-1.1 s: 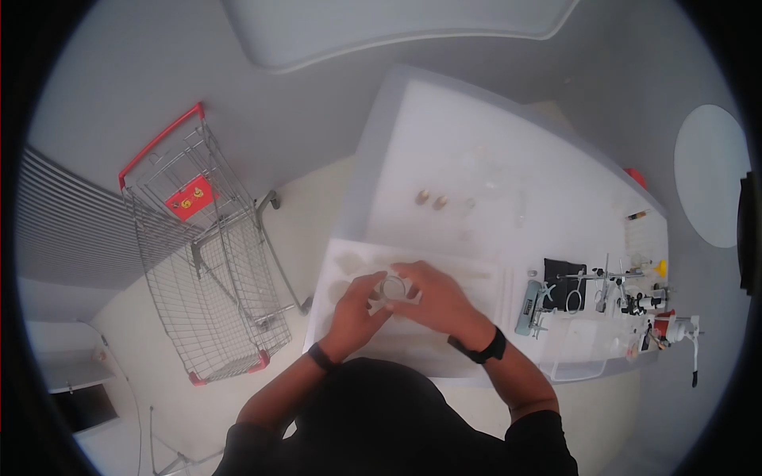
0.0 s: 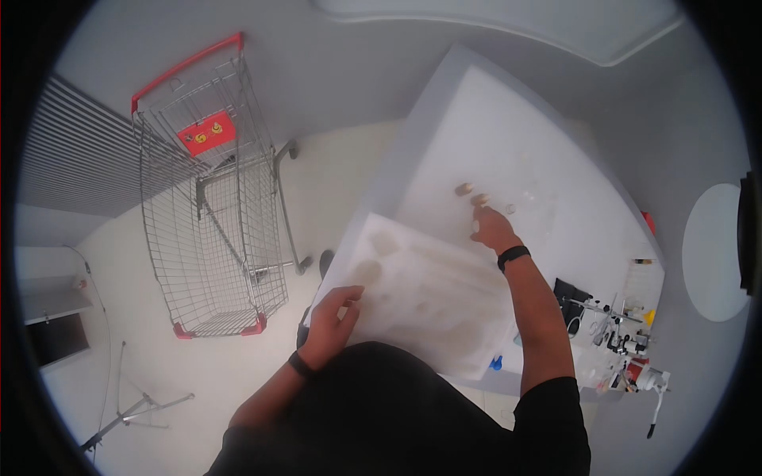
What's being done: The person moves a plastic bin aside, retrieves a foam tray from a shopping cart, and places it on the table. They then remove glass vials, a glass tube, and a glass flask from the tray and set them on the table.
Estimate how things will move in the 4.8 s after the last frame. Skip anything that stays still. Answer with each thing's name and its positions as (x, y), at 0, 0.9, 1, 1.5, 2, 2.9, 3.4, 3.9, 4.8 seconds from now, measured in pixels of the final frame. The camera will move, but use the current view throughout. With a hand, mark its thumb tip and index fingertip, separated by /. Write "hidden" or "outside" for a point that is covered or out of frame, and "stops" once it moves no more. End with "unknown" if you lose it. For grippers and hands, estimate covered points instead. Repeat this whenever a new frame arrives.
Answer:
small clear glass beaker: hidden (353, 302) (355, 305) (392, 233) (438, 203) (446, 206) stops
clear glass tube: (438, 281) (438, 281) (438, 281) (438, 281) (438, 281) (438, 281) (438, 281) (438, 281) (445, 300)
left hand: (358, 308)/(360, 291) (366, 319)/(365, 304) (370, 320)/(368, 305) (432, 262)/(437, 238) (462, 216)/(463, 203) (467, 217)/(468, 202) (464, 220)/(465, 199) (386, 314)/(391, 292) (381, 333)/(392, 313)
right hand: (473, 239)/(474, 212) (490, 276)/(497, 258) (496, 285)/(507, 267) (495, 295)/(516, 273) (499, 293)/(519, 269) (503, 289)/(521, 267) (501, 290)/(520, 267) (495, 293)/(514, 273) (473, 299)/(473, 302)

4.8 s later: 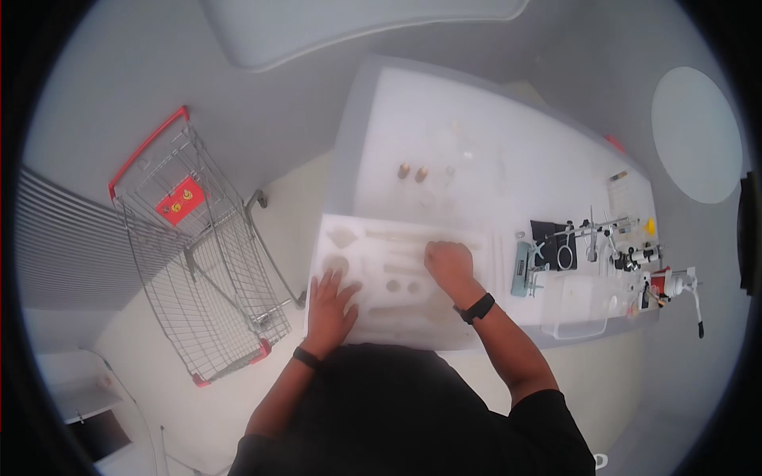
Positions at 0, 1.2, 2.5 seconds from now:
clear glass tube: (413, 268) (402, 279) (527, 276)
left hand: (355, 308)/(358, 286) (363, 328)/(363, 309) (383, 328)/(381, 308)
right hand: (433, 254)/(434, 257) (418, 300)/(419, 294) (527, 290)/(529, 290)

